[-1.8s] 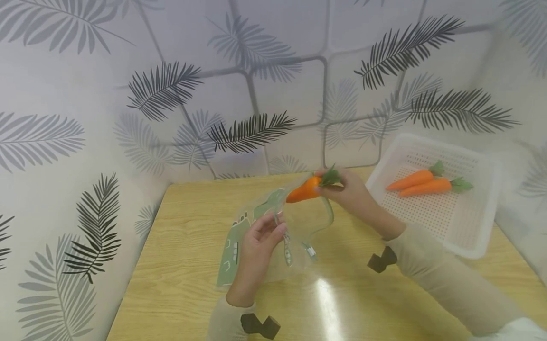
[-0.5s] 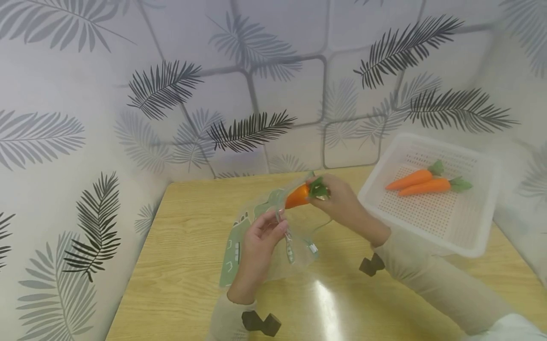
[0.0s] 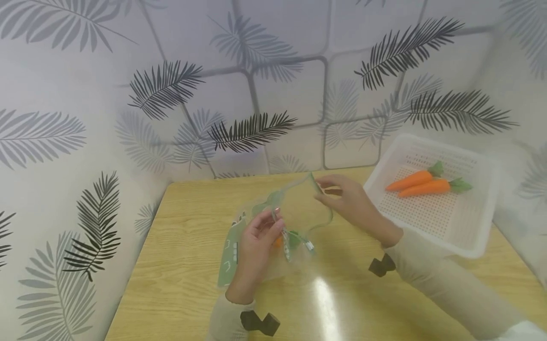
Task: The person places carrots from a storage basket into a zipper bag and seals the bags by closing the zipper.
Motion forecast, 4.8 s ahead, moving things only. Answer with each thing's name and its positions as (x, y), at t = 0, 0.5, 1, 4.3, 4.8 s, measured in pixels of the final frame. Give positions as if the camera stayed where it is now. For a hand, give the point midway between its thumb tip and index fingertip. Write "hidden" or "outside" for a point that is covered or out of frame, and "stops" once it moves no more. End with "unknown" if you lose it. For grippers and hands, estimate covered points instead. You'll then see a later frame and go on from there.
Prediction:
right hand: (315, 188) (340, 186) (373, 174) unknown

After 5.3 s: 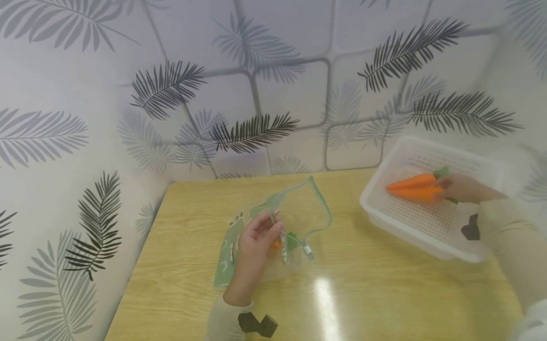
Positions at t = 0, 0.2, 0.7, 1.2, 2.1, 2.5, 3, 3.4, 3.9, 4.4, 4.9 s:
orange carrot with green leaves: (421, 194) (420, 189) (418, 178) (419, 171) (388, 169) (370, 174) (346, 186) (331, 192) (321, 194) (314, 195) (309, 196)
right hand: (420, 187) (420, 184) (422, 175) (424, 169) (394, 165) (378, 172) (356, 181) (342, 186) (331, 187) (323, 189) (314, 191)

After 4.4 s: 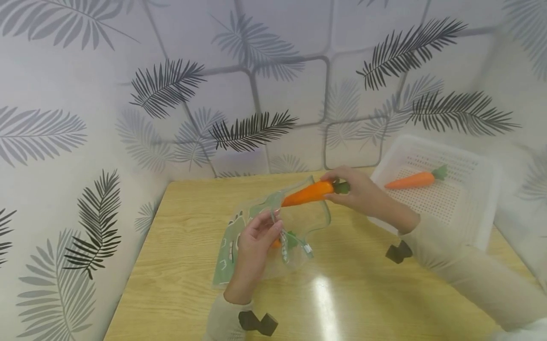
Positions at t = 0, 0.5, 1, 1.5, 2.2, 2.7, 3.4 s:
orange carrot with green leaves: (312, 193) (307, 194) (303, 196) (300, 199) (294, 210) (273, 244) (273, 244)
right hand: (321, 188) (312, 189) (308, 190) (304, 193) (300, 195) (316, 191) (371, 170)

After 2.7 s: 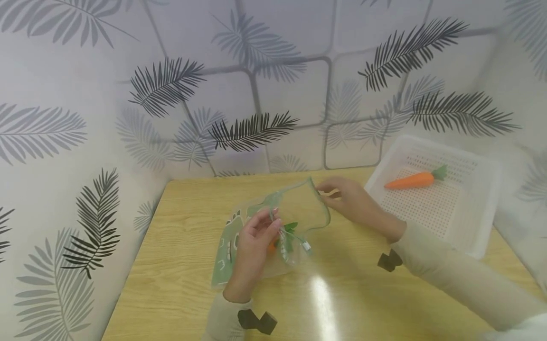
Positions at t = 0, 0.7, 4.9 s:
right hand: (318, 192) (372, 171) unknown

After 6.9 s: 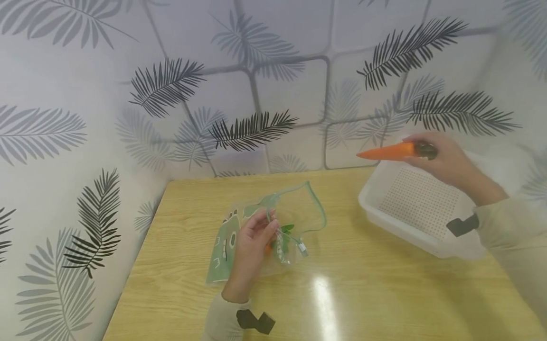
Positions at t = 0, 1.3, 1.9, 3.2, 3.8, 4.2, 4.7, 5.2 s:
orange carrot with green leaves: (393, 152) (342, 187) (328, 195) (305, 197) (299, 198) (297, 200) (286, 222) (285, 223)
right hand: (395, 152) (352, 185) (336, 193) (310, 194) (304, 195) (301, 197) (304, 196) (320, 184)

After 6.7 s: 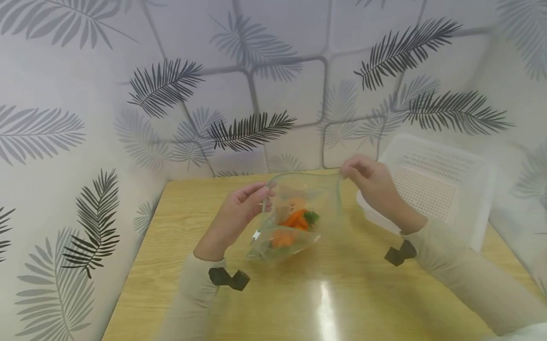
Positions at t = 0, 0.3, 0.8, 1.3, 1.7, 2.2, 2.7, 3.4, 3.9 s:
clear zipper bag with green print: (295, 214) (294, 208) (299, 204) (297, 198) (302, 195) (304, 193) (300, 196) (311, 200) (312, 204)
orange carrot with green leaves: (295, 221) (289, 238) (295, 238) (299, 234) (303, 232) (304, 228) (296, 229) stops
left hand: (272, 190) (260, 185) (254, 202) (240, 178) (241, 166) (242, 167) (245, 168) (267, 167) (273, 170)
right hand: (338, 172) (343, 164) (349, 156) (359, 151) (366, 145) (366, 147) (353, 144) (278, 159) (271, 166)

